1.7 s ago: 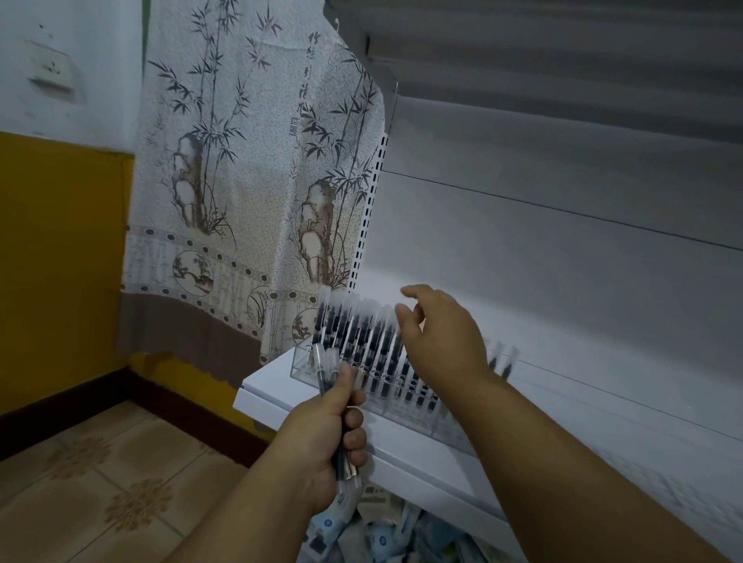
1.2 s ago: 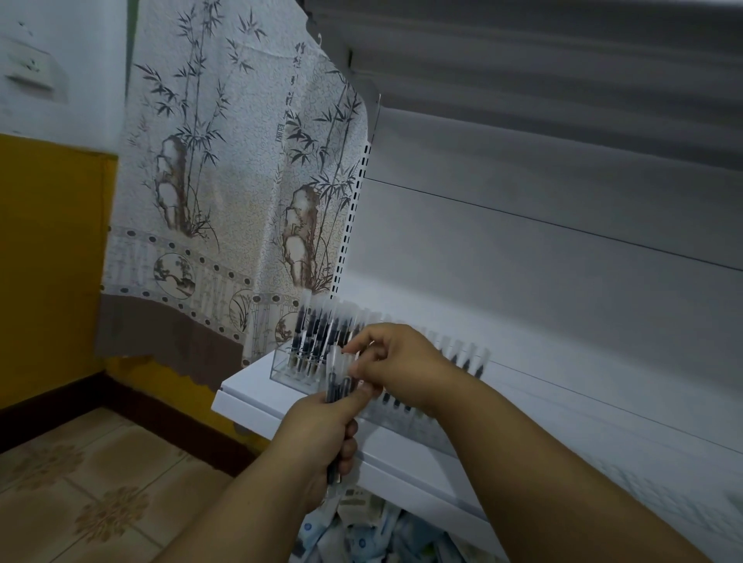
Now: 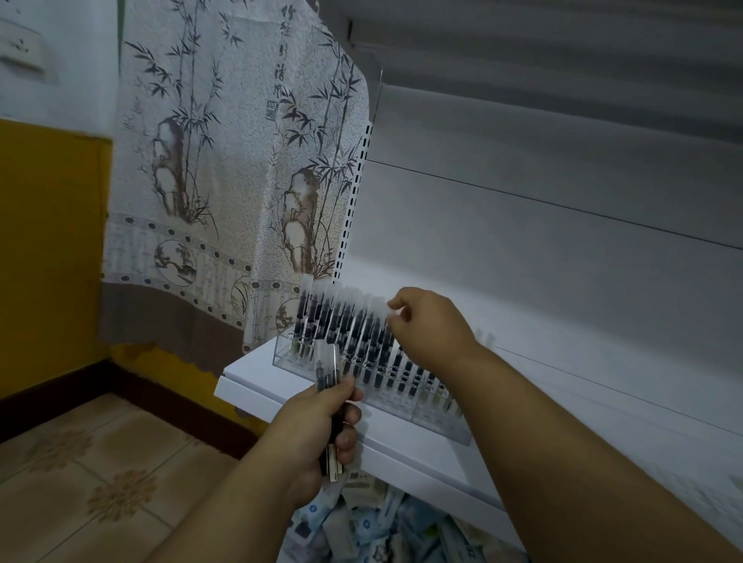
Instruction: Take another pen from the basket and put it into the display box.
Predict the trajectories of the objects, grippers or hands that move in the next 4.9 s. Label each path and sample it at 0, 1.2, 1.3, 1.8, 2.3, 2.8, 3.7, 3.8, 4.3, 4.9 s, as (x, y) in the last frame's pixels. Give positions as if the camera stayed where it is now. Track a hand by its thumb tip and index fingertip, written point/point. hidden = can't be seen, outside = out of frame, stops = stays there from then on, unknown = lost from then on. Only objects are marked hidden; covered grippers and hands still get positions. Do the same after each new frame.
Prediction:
small bunch of black pens: (329, 409) (338, 410) (339, 410) (363, 405) (339, 396) (341, 376) (337, 392) (337, 392) (363, 398) (363, 382)
black pen with clear cap: (384, 346) (405, 345) (400, 349) hidden hidden hidden hidden hidden hidden hidden
black pen with clear cap: hidden hidden hidden (371, 391) (434, 327) (391, 341) (424, 331) (421, 344) hidden hidden
black pen with clear cap: hidden hidden hidden hidden hidden hidden hidden hidden (371, 393) (455, 339)
left hand: (355, 378)/(362, 399) (358, 382)/(373, 406) (362, 383)/(376, 405) (393, 387)/(406, 402) (357, 370)/(370, 376) (361, 342)/(366, 362) (356, 357)/(371, 371) (356, 357)/(371, 371) (395, 380)/(400, 387) (384, 371)/(400, 397)
right hand: (394, 309)/(391, 300) (415, 305)/(415, 302) (403, 311)/(402, 316) (377, 360)/(369, 337) (460, 289)/(463, 281) (403, 336)/(402, 321) (423, 338)/(430, 351) (422, 358)/(430, 365) (377, 351)/(374, 355) (479, 300)/(479, 291)

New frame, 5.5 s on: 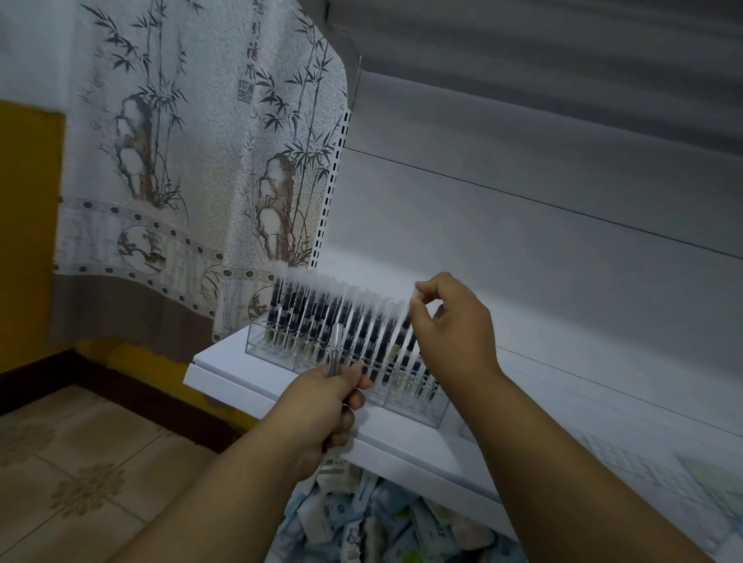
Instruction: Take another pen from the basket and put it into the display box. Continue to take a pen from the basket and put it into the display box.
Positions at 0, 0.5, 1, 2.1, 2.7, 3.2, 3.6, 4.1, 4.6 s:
small bunch of black pens: (333, 377) (342, 376) (401, 355) hidden hidden hidden hidden hidden hidden
black pen with clear cap: (404, 329) (399, 346) hidden hidden hidden hidden hidden hidden hidden
left hand: (355, 367)/(365, 385) (363, 370)/(373, 384) (405, 380)/(395, 371) (362, 418)/(374, 361) outside outside outside outside outside
right hand: (418, 298)/(416, 298) (409, 307)/(404, 296) (435, 306)/(446, 295) (418, 341)/(423, 316) outside/(58, 521) outside outside outside outside

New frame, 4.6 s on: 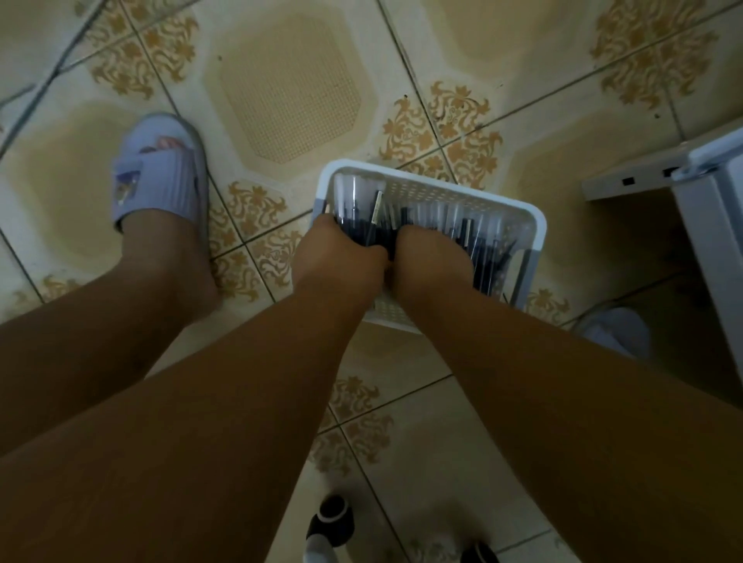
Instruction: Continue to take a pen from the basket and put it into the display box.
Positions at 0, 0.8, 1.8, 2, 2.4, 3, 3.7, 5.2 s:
large bunch of black pens: (358, 230) (335, 386) hidden hidden hidden hidden hidden hidden
left hand: (375, 252)/(356, 231) (436, 485)/(384, 380) unknown
right hand: (396, 257)/(398, 266) (520, 351)/(556, 374) unknown

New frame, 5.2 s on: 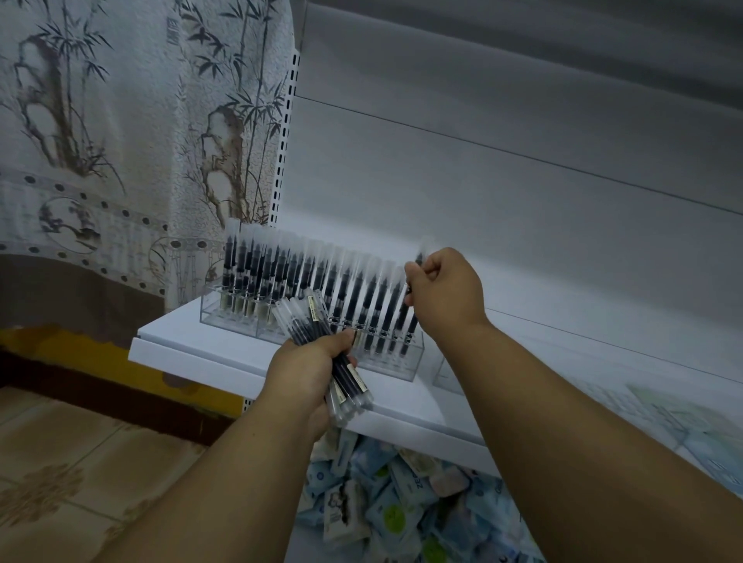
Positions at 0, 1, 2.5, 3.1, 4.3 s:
large bunch of black pens: (325, 354) (359, 362) (367, 410) (352, 392) (293, 365)
black pen with clear cap: hidden hidden (372, 316) (442, 292) hidden
left hand: (353, 332)/(346, 337) (391, 357)/(374, 345) (401, 389)/(394, 399) (379, 365)/(375, 391) (316, 322)/(326, 337)
right hand: (414, 261)/(424, 277) (360, 298)/(386, 318) (417, 324)/(391, 307) (426, 305)/(433, 317) (305, 352)/(338, 361)

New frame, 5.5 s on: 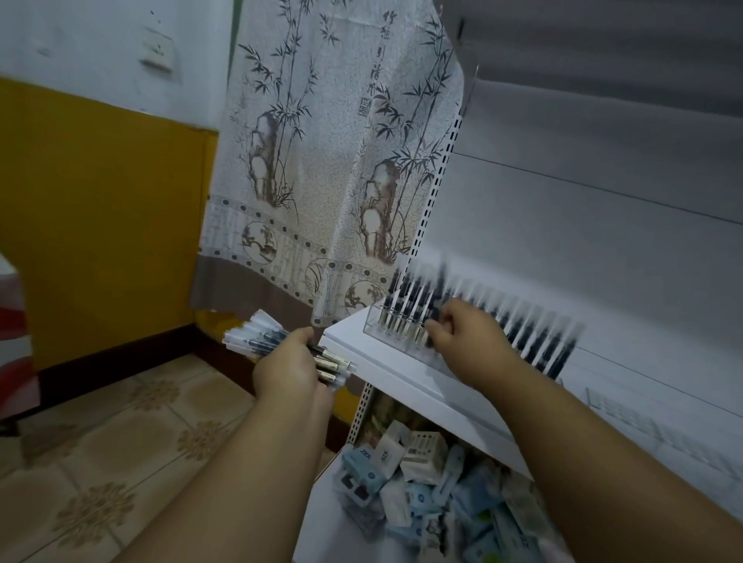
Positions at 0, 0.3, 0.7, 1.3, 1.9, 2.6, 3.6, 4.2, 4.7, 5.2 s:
large bunch of black pens: (288, 351) (296, 351) (298, 345) (309, 357) (348, 357) (333, 363) (354, 354) (360, 357) (357, 360) (368, 356)
black pen with clear cap: (438, 298) (417, 278) (388, 287) (390, 286) hidden hidden hidden hidden hidden hidden
black pen with clear cap: hidden hidden hidden hidden (356, 351) (418, 285) hidden hidden hidden hidden
left hand: (316, 330)/(323, 347) (323, 332)/(325, 345) (324, 327)/(324, 339) (334, 331)/(334, 345) (373, 332)/(366, 337) (360, 333)/(353, 349) (376, 337)/(373, 339) (383, 340)/(392, 347) (380, 343)/(383, 351) (391, 340)/(394, 346)
right hand: (426, 320)/(436, 329) (405, 273)/(408, 287) (389, 296)/(394, 303) (392, 285)/(395, 295) (332, 316)/(357, 322) (431, 268)/(447, 235) (362, 293)/(366, 284) (454, 243)/(462, 243) (427, 250)/(433, 252) (393, 281)/(396, 267)

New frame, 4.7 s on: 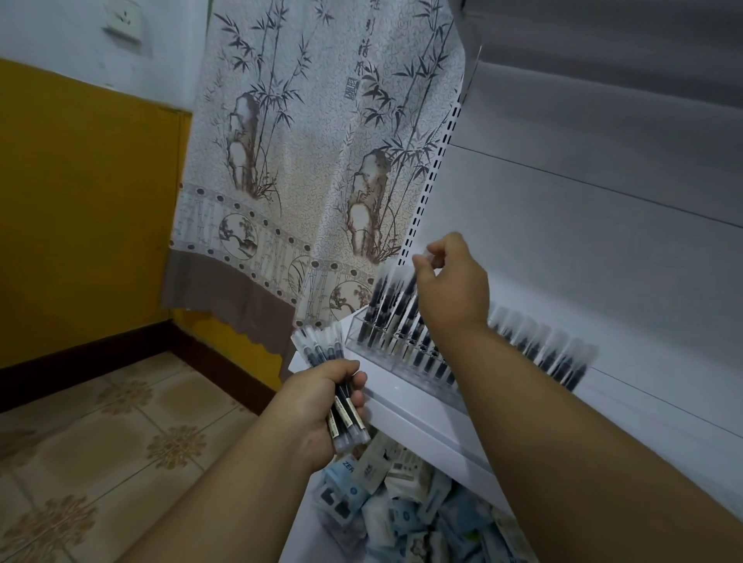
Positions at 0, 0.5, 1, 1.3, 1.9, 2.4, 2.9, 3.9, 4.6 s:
large bunch of black pens: (333, 388) (346, 383) (351, 386) (345, 392) (350, 392) (353, 396) (357, 383) (343, 381) (354, 388)
black pen with clear cap: hidden hidden (392, 353) (428, 299) (417, 314) (411, 308) hidden hidden hidden
black pen with clear cap: hidden hidden hidden hidden hidden hidden (394, 352) (439, 303) (416, 321)
left hand: (361, 367)/(364, 378) (374, 363)/(377, 371) (379, 362)/(396, 375) (369, 370)/(383, 374) (376, 373)/(381, 377) (383, 371)/(389, 375) (384, 354)/(406, 362) (371, 357)/(372, 360) (381, 376)/(383, 370)
right hand: (419, 257)/(426, 260) (377, 294)/(382, 276) (406, 291)/(412, 286) (452, 255)/(466, 246) (423, 276)/(432, 271) (423, 271)/(421, 272) (394, 314)/(401, 300) (437, 292)/(444, 297) (421, 328)/(431, 339)

